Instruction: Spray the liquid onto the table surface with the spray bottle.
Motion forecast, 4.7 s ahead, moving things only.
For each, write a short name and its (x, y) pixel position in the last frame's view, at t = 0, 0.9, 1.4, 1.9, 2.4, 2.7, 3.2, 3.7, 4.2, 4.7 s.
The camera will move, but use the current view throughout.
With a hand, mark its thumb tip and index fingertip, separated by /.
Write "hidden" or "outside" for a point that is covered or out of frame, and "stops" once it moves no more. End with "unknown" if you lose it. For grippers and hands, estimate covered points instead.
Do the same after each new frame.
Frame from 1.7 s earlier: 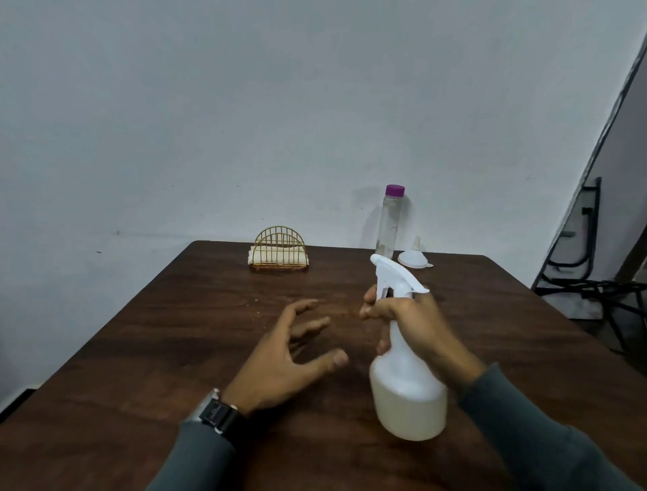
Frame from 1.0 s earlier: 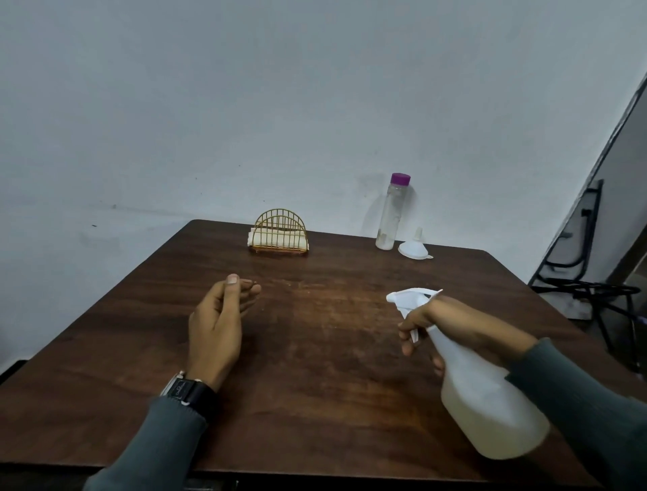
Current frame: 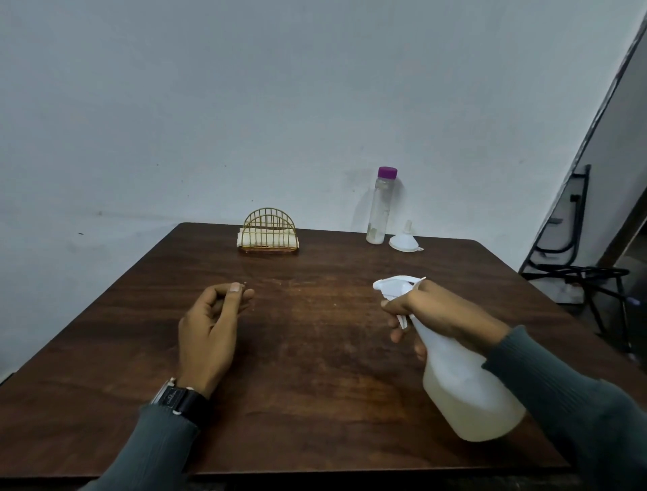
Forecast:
white plastic spray bottle: (458, 371) (448, 386) (474, 373) (469, 375) (487, 396) (485, 395) (494, 390) (502, 382) (477, 355) (442, 340)
left hand: (234, 286)/(245, 288) (231, 286)/(240, 286) (230, 284)/(239, 286) (240, 289)/(239, 285) (243, 293)/(240, 287) (243, 294)/(239, 289) (240, 292)/(238, 286) (241, 293)/(237, 289) stops
right hand: (384, 306)/(395, 329) (358, 327)/(377, 348) (409, 295)/(409, 310) (402, 303)/(414, 323) (386, 357)/(360, 330) (384, 359)/(367, 342) (412, 320)/(400, 316) (421, 312)/(440, 330) (433, 257)/(429, 278) (408, 291)/(427, 290)

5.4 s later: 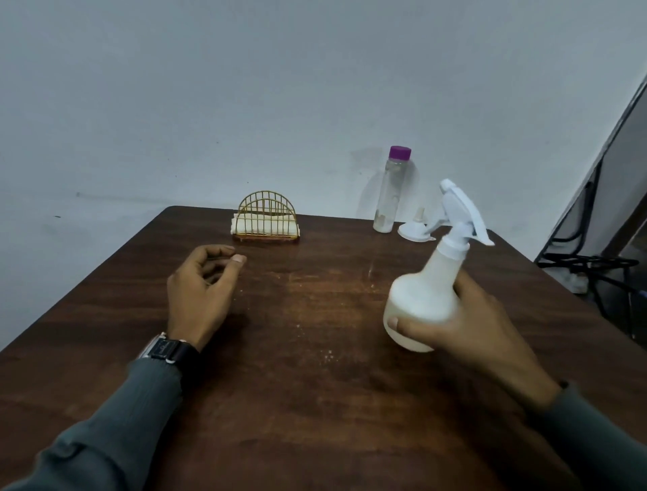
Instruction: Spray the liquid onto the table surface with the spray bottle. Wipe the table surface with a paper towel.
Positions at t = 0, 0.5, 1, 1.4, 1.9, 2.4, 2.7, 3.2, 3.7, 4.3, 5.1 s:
white plastic spray bottle: (431, 285) (352, 202) (340, 201) stops
white paper towel: hidden hidden hidden hidden (269, 220) (294, 199) (343, 216) (358, 274) (341, 311) (374, 323) (359, 316)
left hand: (240, 255)/(233, 254) (241, 251)/(234, 243) (240, 250)/(233, 242) (241, 249)/(235, 244) (243, 250)/(237, 244) (245, 249)/(240, 241) (266, 247)/(254, 226) (366, 274)/(343, 234) (330, 273)/(317, 239) (356, 282)/(335, 246) (348, 266)/(326, 242)
right hand: (390, 325)/(417, 277) (324, 218)/(355, 201) (315, 223)/(358, 200) (308, 217)/(307, 215) (295, 223)/(296, 222) (313, 184)/(317, 186) (344, 165)/(346, 165) (364, 211)/(363, 222) (360, 283)/(356, 274) (381, 265)/(378, 259) (382, 252)/(387, 250)

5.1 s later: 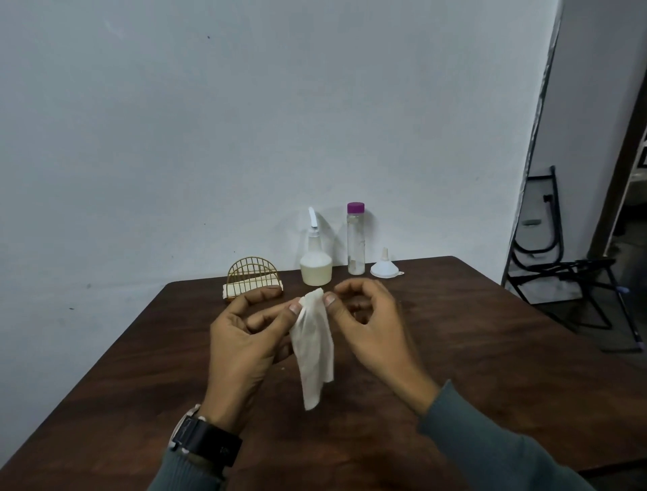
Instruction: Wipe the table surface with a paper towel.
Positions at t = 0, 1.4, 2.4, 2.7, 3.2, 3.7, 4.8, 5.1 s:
white paper towel: (313, 346) (355, 389) (221, 355) (227, 329) (332, 314) (425, 315) (233, 369) (325, 348)
left hand: (297, 310)/(282, 295) (314, 345)/(310, 329) (173, 320)/(172, 311) (173, 323)/(172, 315) (221, 323)/(213, 317) (259, 325)/(252, 319) (204, 339)/(201, 329) (206, 346)/(201, 336)
right hand: (323, 296)/(330, 294) (360, 351)/(353, 334) (180, 371)/(186, 340) (194, 333)/(205, 314) (307, 312)/(315, 297) (397, 312)/(408, 299) (189, 403)/(197, 349) (289, 349)/(303, 326)

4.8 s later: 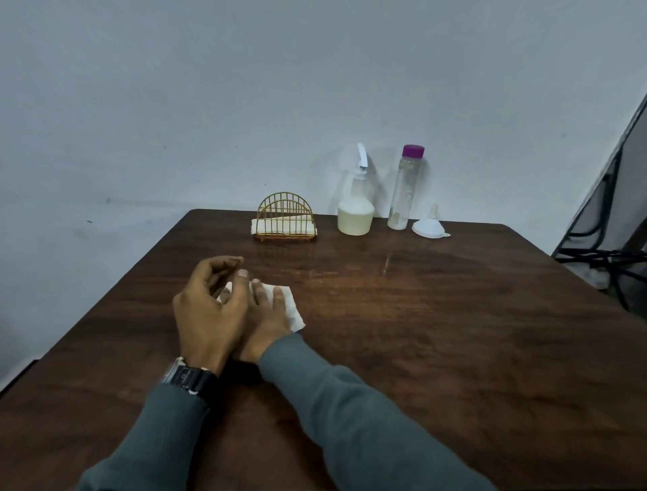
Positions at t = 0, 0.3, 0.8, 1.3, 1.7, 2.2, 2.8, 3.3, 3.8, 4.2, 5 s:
white paper towel: (263, 309) (365, 303) (507, 349) (331, 371) (272, 435) (488, 410) (343, 334) (417, 318) (272, 287) (267, 417) (282, 432)
left hand: (240, 274)/(237, 262) (243, 282)/(238, 270) (251, 295)/(243, 280) (231, 308)/(224, 292) (226, 311)/(220, 297) (294, 297)/(289, 284) (248, 264)/(240, 252) (245, 262)/(240, 251) (223, 251)/(224, 247) (227, 266)/(225, 263) (224, 418)/(242, 386)
right hand: (216, 337)/(225, 283) (328, 298)/(341, 275) (463, 330)/(475, 308) (279, 367)/(300, 323) (205, 447)/(220, 378) (436, 400)/(433, 347) (300, 333)/(310, 298) (379, 315)/(389, 287) (227, 297)/(233, 269) (210, 441)/(206, 374) outside/(268, 485)

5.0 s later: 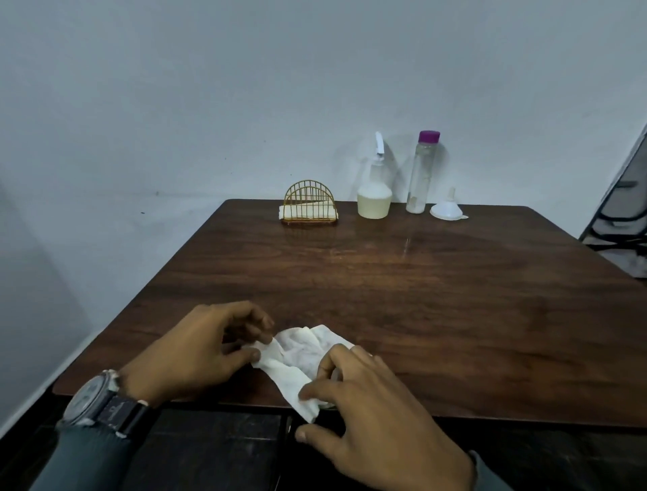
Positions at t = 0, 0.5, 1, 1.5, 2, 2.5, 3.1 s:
white paper towel: (305, 364) (333, 357) (361, 286) (368, 315) (373, 309) (595, 377) outside
left hand: (260, 354)/(273, 330) (297, 358)/(305, 335) (326, 286)/(326, 259) (340, 291)/(339, 264) (370, 299)/(357, 256) (610, 331)/(561, 293) outside
right hand: (290, 432)/(294, 401) (373, 345)/(366, 354) (418, 285)/(409, 287) (399, 298)/(397, 280) (375, 297)/(359, 283) (566, 363)/(556, 342) outside

